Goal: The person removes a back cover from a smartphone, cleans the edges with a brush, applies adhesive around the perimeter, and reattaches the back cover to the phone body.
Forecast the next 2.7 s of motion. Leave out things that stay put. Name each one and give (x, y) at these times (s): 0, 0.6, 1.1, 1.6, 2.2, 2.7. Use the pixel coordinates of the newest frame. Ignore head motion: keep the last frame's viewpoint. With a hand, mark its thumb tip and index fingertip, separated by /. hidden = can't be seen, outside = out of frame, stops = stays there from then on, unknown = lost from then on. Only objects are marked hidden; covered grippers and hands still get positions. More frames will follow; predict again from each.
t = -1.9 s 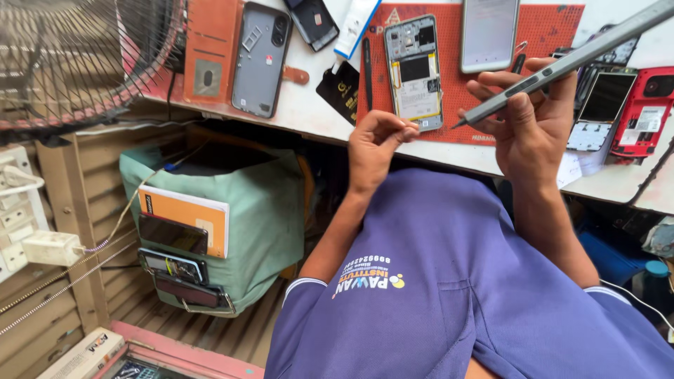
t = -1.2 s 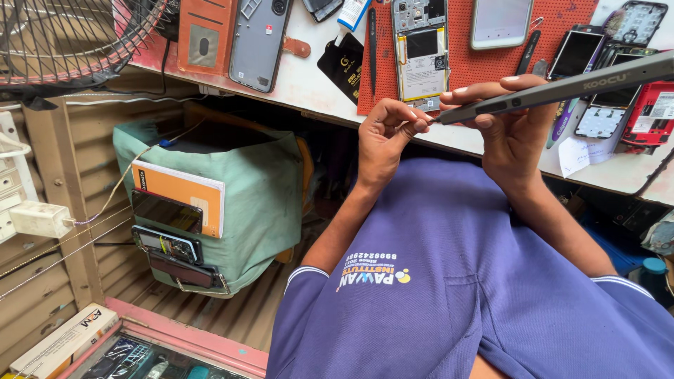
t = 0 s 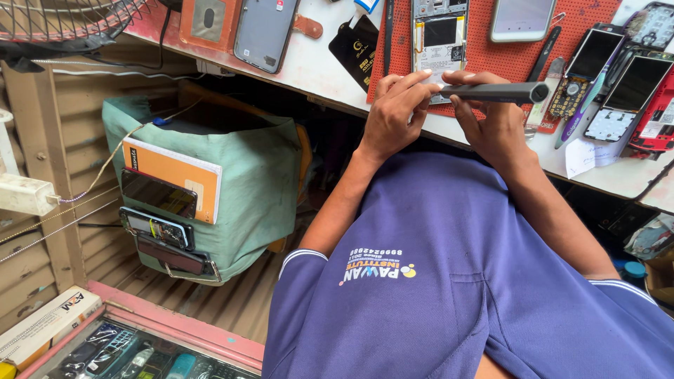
grey electric screwdriver: (493, 93) (490, 88) (478, 83) (483, 85) (554, 95) (536, 95)
left hand: (427, 96)/(434, 88) (253, 43)/(250, 38) outside outside/(252, 13) (428, 95)/(418, 93) (417, 104)/(412, 103)
right hand: (454, 98)/(470, 75) (448, 89)/(461, 74) (440, 88)/(450, 70) (445, 92)/(456, 75) (494, 101)/(529, 80) (462, 108)/(490, 88)

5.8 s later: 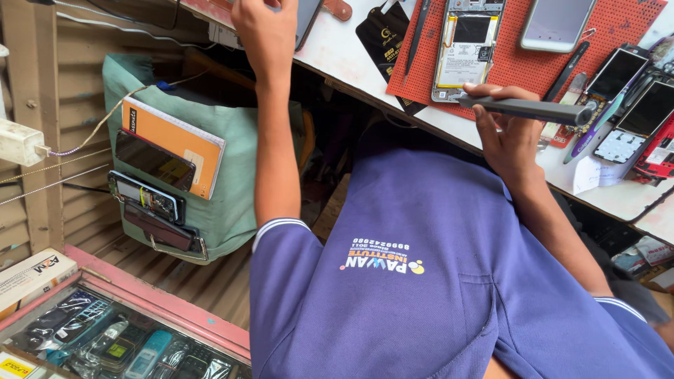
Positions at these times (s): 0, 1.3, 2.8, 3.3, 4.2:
grey electric screwdriver: (527, 109) (518, 123) (535, 112) (540, 116) (540, 117)
left hand: outside (427, 102)/(423, 99) (446, 109)/(445, 92) (454, 119)/(465, 89) (458, 119)/(463, 88)
right hand: (477, 107)/(499, 89) (479, 115)/(497, 99) (486, 106)/(507, 93) (490, 108)/(511, 98) (490, 110)/(509, 103)

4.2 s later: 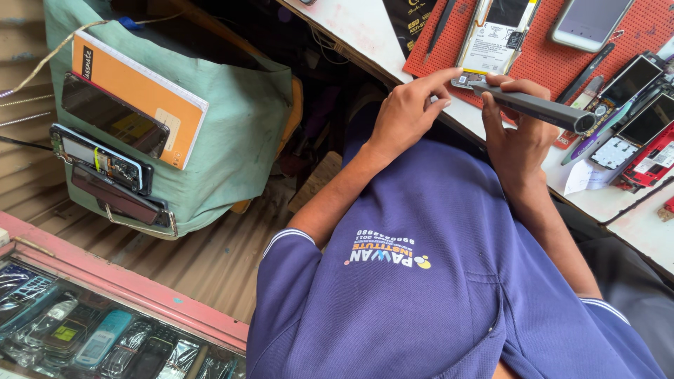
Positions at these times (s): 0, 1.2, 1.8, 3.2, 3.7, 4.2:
grey electric screwdriver: (533, 106) (569, 100) (531, 94) (509, 95) stops
left hand: (448, 100)/(458, 68) (446, 82)/(443, 76) (442, 70)/(455, 66) outside outside unknown
right hand: (484, 94)/(505, 88) (489, 94)/(519, 83) (475, 84)/(499, 69) (463, 88)/(483, 76) stops

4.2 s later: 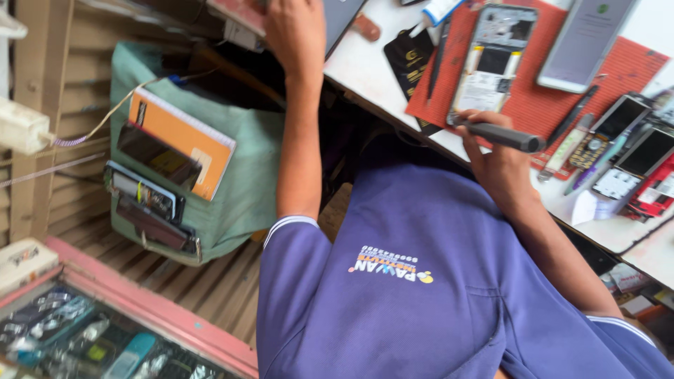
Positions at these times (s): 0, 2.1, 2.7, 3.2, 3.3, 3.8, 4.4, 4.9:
grey electric screwdriver: (500, 135) (502, 90) stops
bunch of purple banknotes: hidden hidden (584, 62) (538, 65) (528, 60) (400, 76) (383, 138) (351, 208)
single purple banknote: hidden hidden (510, 85) outside outside (534, 22) hidden hidden

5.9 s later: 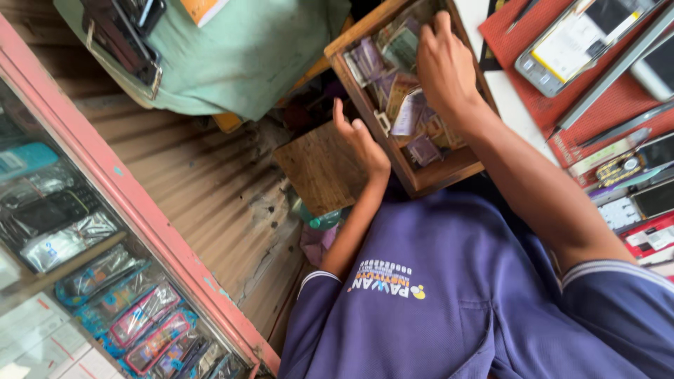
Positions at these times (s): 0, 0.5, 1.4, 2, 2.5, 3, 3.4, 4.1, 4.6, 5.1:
grey electric screwdriver: (615, 69) (615, 69) (615, 69) (615, 69) (615, 69) (615, 69) (609, 78) outside outside outside
wooden cash drawer: (409, 97) (447, 62) hidden hidden hidden hidden hidden hidden hidden hidden
green banknote: (403, 46) (518, 47) outside outside hidden hidden hidden hidden hidden hidden
left hand: (355, 121)/(337, 99) (434, 68)/(432, 46) outside (503, 17)/(506, 7) (502, 41)/(508, 33) (502, 48)/(504, 33) (494, 78)/(498, 63) (499, 106)/(505, 96) (502, 107)/(508, 97) (505, 106)/(510, 95)
right hand: (427, 46)/(426, 36) outside outside outside unknown

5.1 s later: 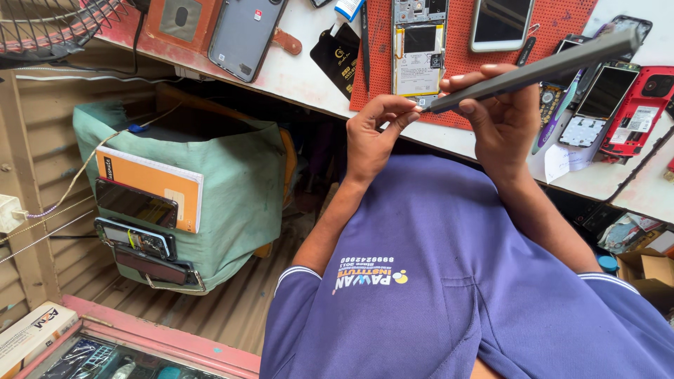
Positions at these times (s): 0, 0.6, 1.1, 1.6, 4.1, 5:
grey electric screwdriver: (532, 74) (494, 116) (490, 120) (485, 120) (551, 74) (537, 122)
left hand: (416, 115)/(413, 105) (435, 111)/(439, 94) (436, 110)/(440, 94) (252, 48)/(247, 41) (258, 17)/(256, 33) (425, 115)/(422, 113)
right hand: (463, 103)/(486, 71) (458, 117)/(478, 96) (455, 117)/(474, 98) (452, 112)/(471, 100) (508, 81)/(533, 62) (472, 122)/(506, 102)

